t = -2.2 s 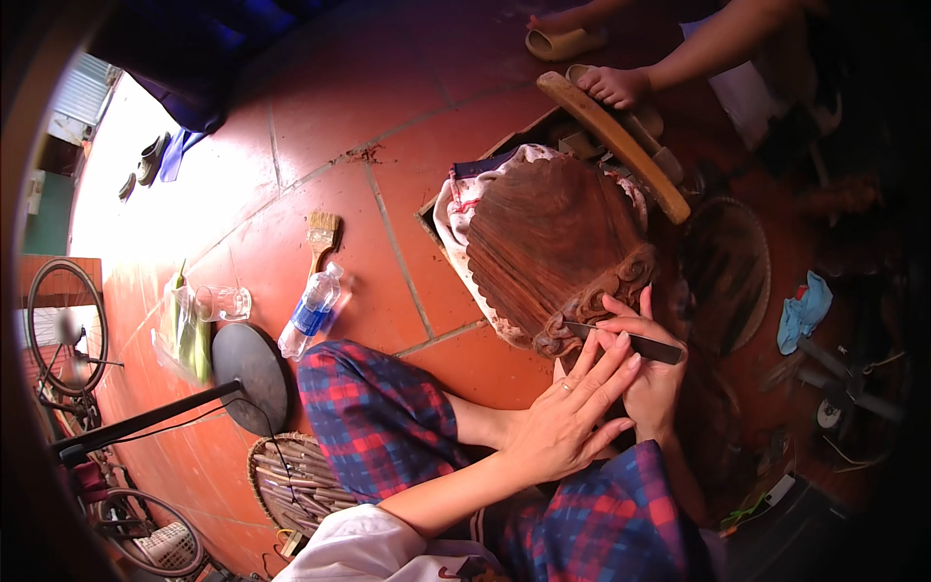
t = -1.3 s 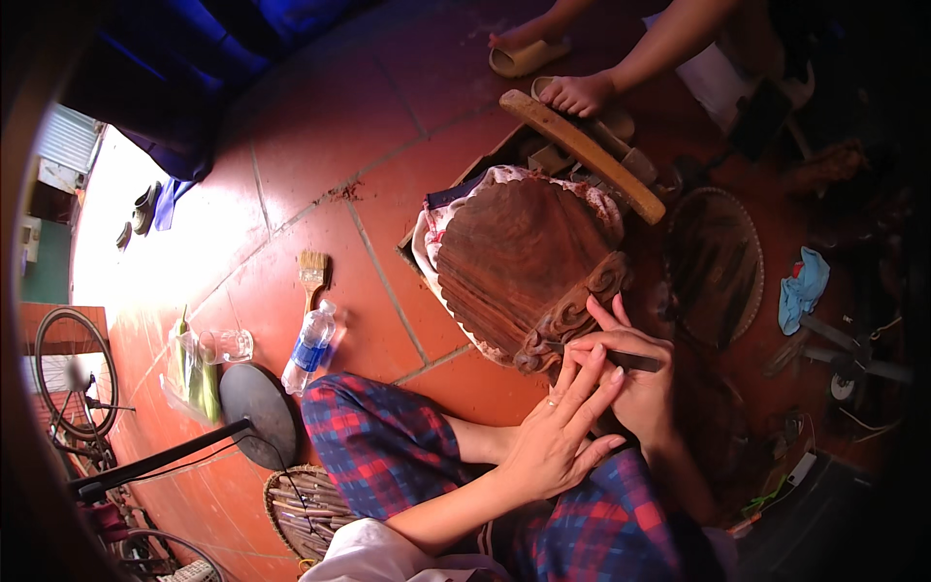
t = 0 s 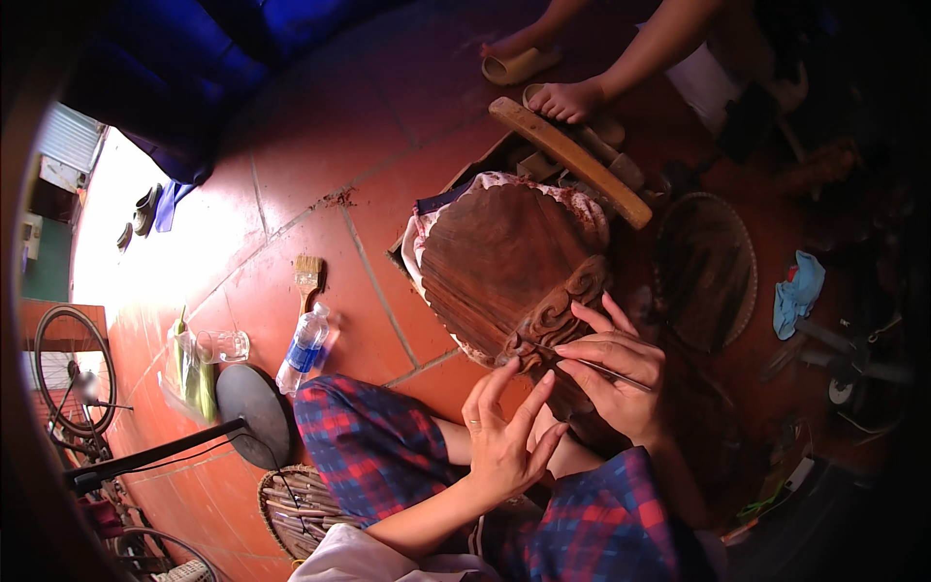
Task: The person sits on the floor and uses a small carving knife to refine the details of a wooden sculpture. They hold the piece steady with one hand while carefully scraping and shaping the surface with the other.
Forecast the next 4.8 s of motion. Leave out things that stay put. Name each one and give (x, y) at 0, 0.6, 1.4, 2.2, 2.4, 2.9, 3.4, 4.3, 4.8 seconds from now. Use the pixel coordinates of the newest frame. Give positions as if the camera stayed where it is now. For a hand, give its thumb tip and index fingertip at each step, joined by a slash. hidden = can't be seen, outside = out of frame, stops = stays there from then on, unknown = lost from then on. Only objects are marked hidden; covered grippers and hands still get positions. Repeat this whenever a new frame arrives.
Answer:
flat steel carving knife with angled tip: (604, 371) (595, 344) (725, 351) (593, 374) (605, 359) (599, 363) (594, 372) (600, 359) (599, 399)
left hand: (563, 428)/(551, 379) (567, 392)/(551, 337) (569, 439)/(575, 400) (596, 458)/(586, 397) (611, 448)/(608, 383) (603, 452)/(605, 383) (596, 455)/(599, 384) (596, 452)/(601, 379) (543, 389)/(589, 374)
right hand: (569, 359)/(567, 345) (557, 341)/(554, 334) (694, 338)/(700, 325) (559, 357)/(561, 346) (563, 355)/(566, 346) (563, 356)/(565, 347) (560, 357)/(563, 349) (558, 352)/(565, 347) (571, 365)/(582, 366)

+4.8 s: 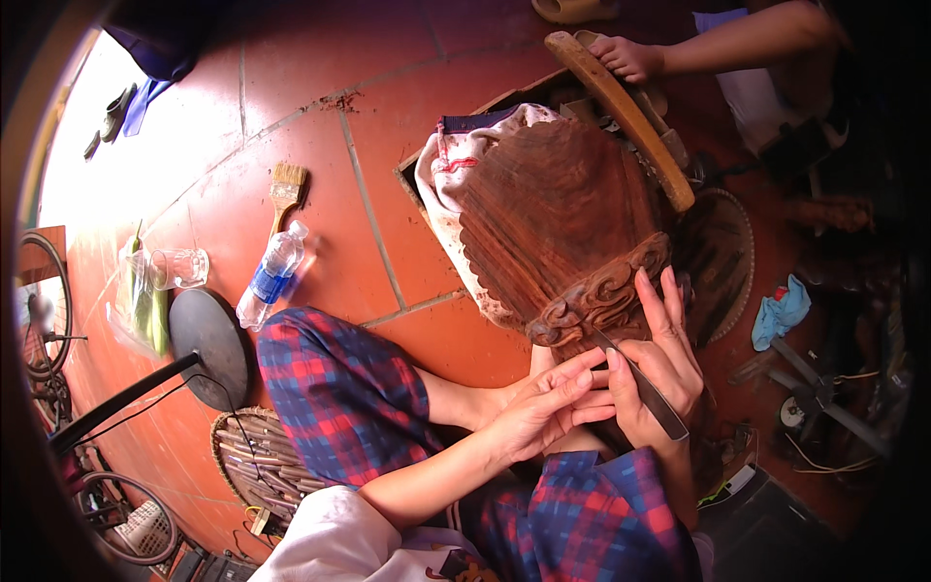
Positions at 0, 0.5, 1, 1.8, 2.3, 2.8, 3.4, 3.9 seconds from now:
flat steel carving knife with angled tip: (644, 390) (617, 355) (657, 353) (649, 338) (641, 353) (673, 371) (632, 350) (641, 347)
left hand: (571, 364)/(613, 351) (593, 430)/(596, 361) (608, 419)/(601, 338) (603, 397)/(602, 320) (602, 414)/(598, 331) (602, 421)/(612, 345) (576, 403)/(585, 341) (581, 399)/(594, 333)
right hand: (623, 348)/(628, 350) (607, 344)/(615, 340) (612, 333)/(622, 334) (614, 320)/(620, 326) (612, 324)/(618, 327) (636, 337)/(638, 344) (600, 335)/(608, 334) (607, 327)/(615, 330)

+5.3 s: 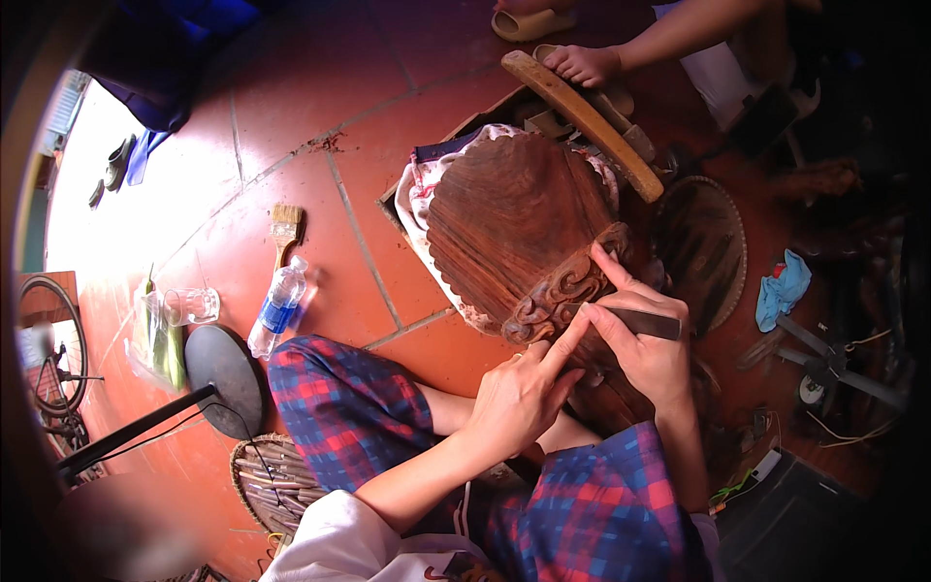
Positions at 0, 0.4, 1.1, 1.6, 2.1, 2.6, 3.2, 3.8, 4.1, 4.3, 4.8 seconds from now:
flat steel carving knife with angled tip: (631, 320) (630, 338) (648, 359) (636, 338) (637, 320) (622, 331) (624, 323) (640, 325) (657, 394) (654, 392) (619, 372)
left hand: (576, 381)/(574, 315) (573, 391)/(570, 325) (599, 441)/(608, 384) (616, 434)/(632, 361) (614, 427)/(623, 338) (605, 436)/(618, 345) (605, 432)/(620, 338) (615, 433)/(633, 343) (575, 447)/(575, 394) (572, 443)/(576, 390) (568, 419)/(568, 346)
right hand: (588, 317)/(594, 315) (585, 326)/(591, 319) (607, 328)/(618, 332) (590, 321)/(596, 321) (584, 315)/(595, 312) (579, 312)/(595, 313) (577, 308)/(596, 311) (594, 306)/(608, 309) (616, 358)/(635, 366) (624, 353)/(632, 362) (597, 336)/(602, 333)

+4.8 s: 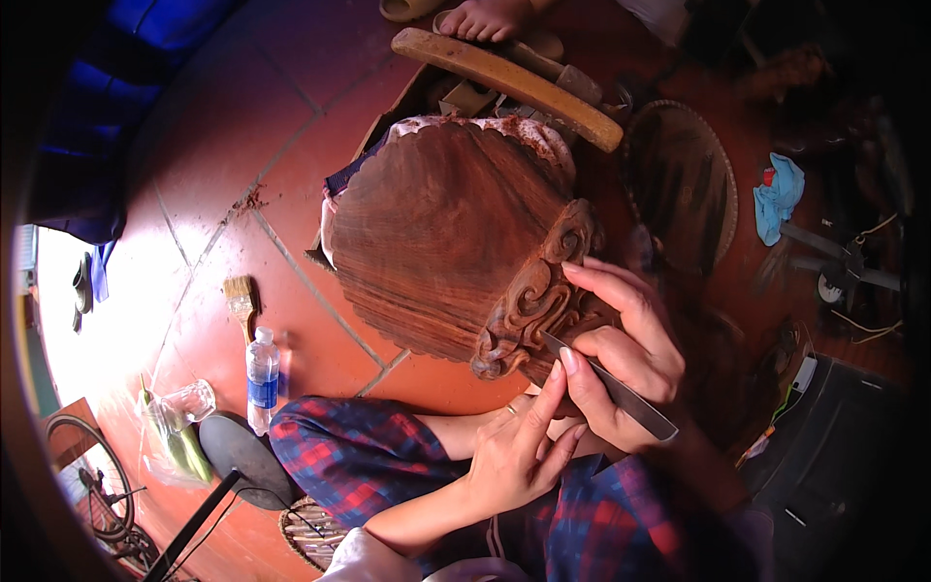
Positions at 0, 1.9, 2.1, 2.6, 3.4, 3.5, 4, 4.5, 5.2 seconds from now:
flat steel carving knife with angled tip: (614, 390) (594, 364) (615, 349) (641, 355) hidden hidden hidden hidden hidden
long steel scraper blade with rounded tip: hidden hidden hidden hidden hidden hidden (724, 215) (753, 292) (618, 313)
left hand: (575, 431)/(550, 361) (568, 424)/(548, 349) (574, 413)/(556, 337) (539, 429)/(495, 384) (514, 349)/(434, 288) (503, 348)/(424, 293) (522, 333)/(446, 293) (601, 445)/(588, 435) (644, 422)/(647, 385)
right hand: (576, 353)/(583, 346) (551, 331)/(566, 341) (558, 327)/(568, 333) (592, 340)/(603, 334) (672, 227)/(683, 228) (651, 219)/(662, 221) (726, 204)/(726, 167) (748, 318)/(733, 306) (578, 325)/(588, 306)

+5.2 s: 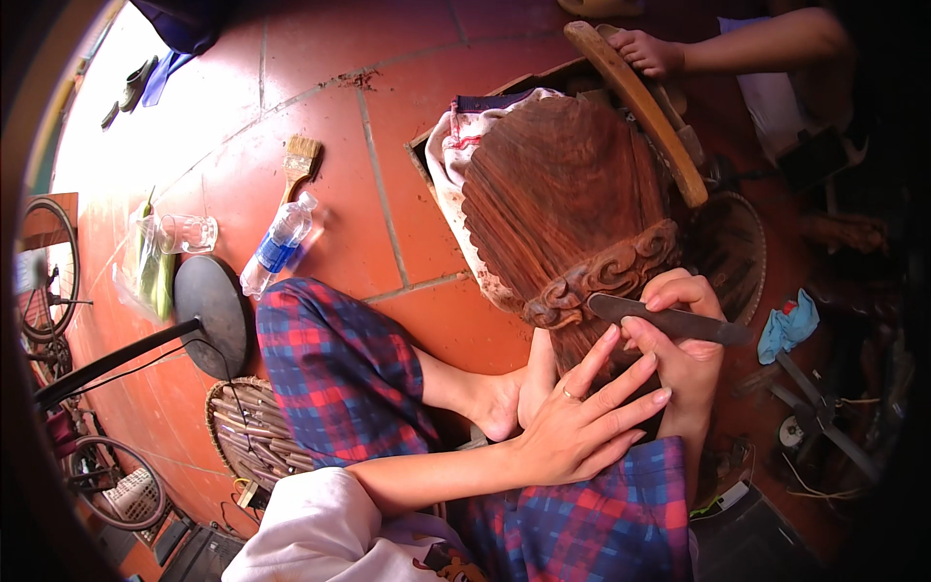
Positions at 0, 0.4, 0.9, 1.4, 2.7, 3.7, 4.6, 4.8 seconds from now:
long steel scraper blade with rounded tip: (669, 320) (662, 327) (671, 305) (671, 297) (659, 306) (660, 322) (665, 299) (647, 314)
left hand: (632, 433)/(660, 393) (639, 424)/(663, 372) (650, 416)/(674, 341) (643, 410)/(657, 315) (625, 413)/(649, 323) (626, 417)/(651, 329) (627, 396)/(648, 312) (615, 408)/(635, 330)
right hand: (633, 316)/(650, 303) (615, 311)/(611, 299) (620, 296)/(619, 279) (614, 291)/(619, 273) (613, 299)/(610, 285) (613, 313)/(608, 296) (621, 293)/(617, 278) (606, 306)/(605, 290)

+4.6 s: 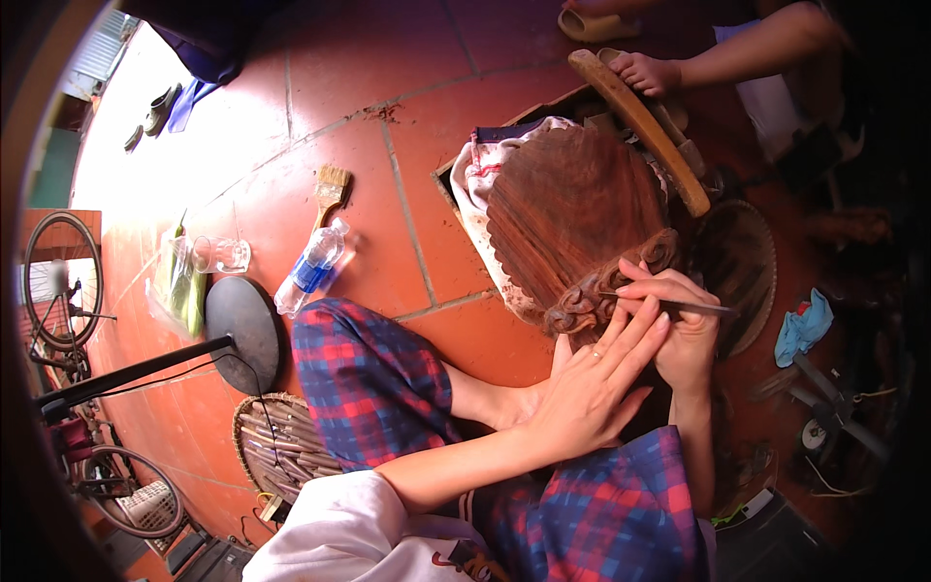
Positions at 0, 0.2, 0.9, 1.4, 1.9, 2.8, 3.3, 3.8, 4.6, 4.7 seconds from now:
flat steel carving knife with angled tip: hidden hidden hidden hidden hidden (637, 373) (664, 355) (648, 364) (678, 345) (666, 354)
long steel scraper blade with rounded tip: (669, 303) (654, 318) (757, 280) hidden hidden hidden hidden hidden hidden hidden
left hand: (642, 397)/(656, 316) (631, 409)/(644, 332) (565, 316)/(564, 254) (569, 357)/(579, 287) (589, 371)/(622, 335) (598, 476)/(642, 434) (635, 450)/(681, 401) (637, 460)/(678, 390) (652, 450)/(698, 358) (642, 462)/(688, 369)
right hand: (630, 300)/(625, 287) (617, 313)/(615, 298) (743, 281)/(748, 279) (704, 327)/(712, 338) (705, 330)/(710, 328) (623, 359)/(627, 349) (634, 336)/(638, 337) (621, 339)/(638, 335) (640, 319)/(650, 315) (637, 327)/(645, 320)

